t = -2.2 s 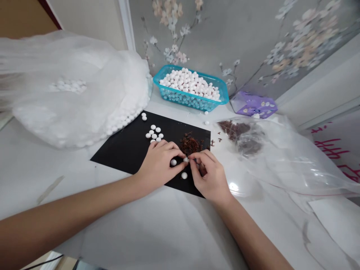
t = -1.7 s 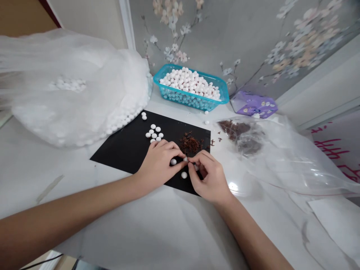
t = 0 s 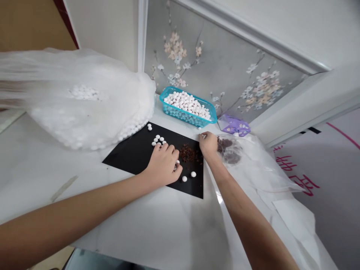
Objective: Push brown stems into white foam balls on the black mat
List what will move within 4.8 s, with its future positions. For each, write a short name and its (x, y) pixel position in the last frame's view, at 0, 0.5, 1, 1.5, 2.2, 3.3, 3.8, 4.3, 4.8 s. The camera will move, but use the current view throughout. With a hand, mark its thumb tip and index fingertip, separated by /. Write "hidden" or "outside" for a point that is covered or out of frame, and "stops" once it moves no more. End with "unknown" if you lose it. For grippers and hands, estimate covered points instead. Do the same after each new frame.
white foam ball: (178, 162) (182, 164) (187, 165) (187, 165) (187, 165) (187, 165) (188, 170) stops
white foam ball: (203, 136) (189, 160) (187, 158) (193, 164) (191, 166) (187, 161) stops
left hand: (177, 163)/(177, 162) (189, 163)/(188, 160) (186, 161)/(187, 158) (192, 167)/(192, 164) (190, 170)/(191, 166) (186, 170)/(186, 167) (190, 171)/(187, 169) stops
right hand: (200, 134)/(200, 136) (190, 162)/(192, 162) (192, 169)/(191, 168) (196, 167)/(197, 170) (194, 167)/(196, 171) (197, 167)/(199, 171) (195, 169)/(196, 173) stops

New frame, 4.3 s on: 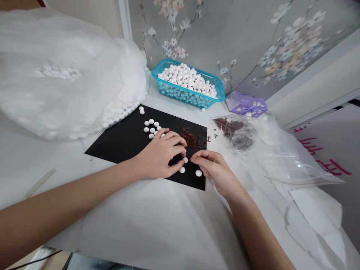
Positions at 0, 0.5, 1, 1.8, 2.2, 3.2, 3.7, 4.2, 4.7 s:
white foam ball: hidden hidden hidden hidden hidden (152, 122) (175, 132) (185, 154) (181, 159)
left hand: (185, 160)/(183, 158) (187, 160)/(185, 159) (187, 159)/(184, 160) (186, 160)/(183, 160) (182, 151)/(182, 149) (153, 122)/(153, 119) (173, 134)/(179, 132) (186, 157)/(188, 155) (181, 161)/(189, 158)
right hand: (191, 158)/(192, 162) (190, 157)/(191, 162) (190, 156)/(191, 161) (187, 156)/(189, 160) (202, 149)/(203, 147) (206, 153)/(201, 149) (202, 149)/(200, 150) (200, 147)/(200, 145) (199, 152)/(197, 143)

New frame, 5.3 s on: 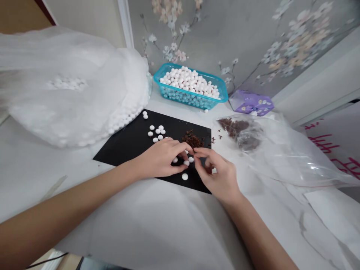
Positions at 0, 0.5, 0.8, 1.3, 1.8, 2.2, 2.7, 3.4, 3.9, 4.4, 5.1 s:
white foam ball: (186, 163) (187, 161) (187, 161) (187, 160) (186, 161) hidden hidden (186, 155) stops
white foam ball: hidden hidden hidden hidden hidden hidden hidden hidden (158, 123) (193, 160) (191, 165)
left hand: (186, 165)/(192, 157) (187, 165)/(189, 156) (188, 165)/(189, 156) (189, 165)/(185, 157) (190, 165)/(184, 158) (190, 164)/(180, 160) (190, 165)/(180, 162) (173, 134)/(174, 134) (158, 124)/(161, 124) (192, 161)/(195, 160) (191, 166)/(193, 163)
right hand: (200, 160)/(195, 153) (197, 163)/(194, 161) (196, 164)/(192, 164) (195, 166)/(192, 164) (198, 169)/(191, 168) (197, 169)/(189, 170) (198, 167)/(191, 163) (211, 161)/(210, 149) (222, 163)/(216, 155) (215, 158)/(212, 161) (195, 166)/(196, 170)

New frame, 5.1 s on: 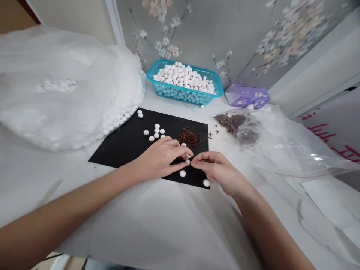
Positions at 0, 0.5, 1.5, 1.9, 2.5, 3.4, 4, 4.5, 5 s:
white foam ball: (188, 162) (188, 161) (187, 159) (189, 157) stops
white foam ball: hidden hidden hidden hidden hidden (156, 129) (161, 129) (184, 165) (180, 160)
left hand: (187, 163)/(190, 160) (187, 163)/(190, 160) (187, 163)/(189, 159) (186, 163)/(189, 157) (185, 163)/(188, 163) (155, 129)/(156, 129) (162, 129)/(161, 129) (185, 165)/(191, 160) (181, 161)/(186, 153)
right hand: (191, 162)/(192, 167) (190, 159)/(192, 165) (186, 159)/(194, 164) (201, 147)/(204, 155) (211, 146)/(205, 143) (207, 145)/(208, 147) (208, 145)/(209, 147) (203, 148)/(200, 150) (192, 159)/(189, 159)

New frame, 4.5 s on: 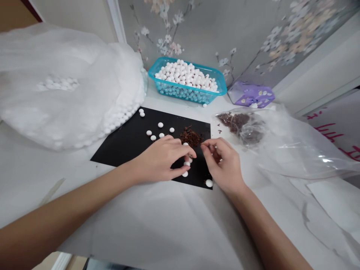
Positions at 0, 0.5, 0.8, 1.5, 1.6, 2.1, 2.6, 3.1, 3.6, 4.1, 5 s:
white foam ball: (187, 164) (182, 159) (182, 159) (182, 159) (182, 159) (182, 160) (182, 160) (182, 159) (183, 154) stops
white foam ball: hidden hidden hidden hidden hidden hidden hidden hidden hidden (166, 137) (182, 160)
left hand: (188, 165)/(193, 160) (184, 161)/(188, 153) (184, 161)/(187, 153) (185, 163)/(187, 152) (185, 163)/(187, 153) (183, 162)/(187, 152) (185, 162)/(186, 152) (185, 162)/(185, 158) (173, 134)/(178, 132) (170, 137)/(172, 135) (179, 162)/(182, 159)
right hand: (206, 148)/(203, 149) (195, 158)/(192, 159) (191, 160)/(187, 162) (191, 162)/(184, 162) (191, 162)/(184, 163) (188, 166)/(184, 167) (193, 165)/(185, 164) (200, 146)/(198, 147) (201, 146)/(199, 149) (202, 147)/(200, 149) (194, 159)/(190, 160)

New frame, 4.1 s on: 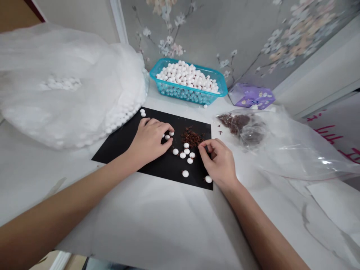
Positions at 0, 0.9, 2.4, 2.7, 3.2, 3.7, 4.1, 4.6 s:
white foam ball: (167, 137) (183, 160) (182, 161) (182, 161) (181, 161) (176, 155) stops
left hand: (171, 137)/(173, 135) (180, 162)/(183, 159) (180, 163)/(181, 156) (180, 165)/(180, 156) (179, 163)/(180, 157) (180, 146)/(179, 138) (161, 125)/(161, 122) (165, 126)/(165, 125)
right hand: (202, 147)/(200, 149) (195, 159)/(191, 160) (190, 163)/(184, 163) (192, 168)/(183, 165) (208, 151)/(202, 151) (212, 149)/(207, 142) (213, 147)/(210, 141) (208, 147)/(202, 141)

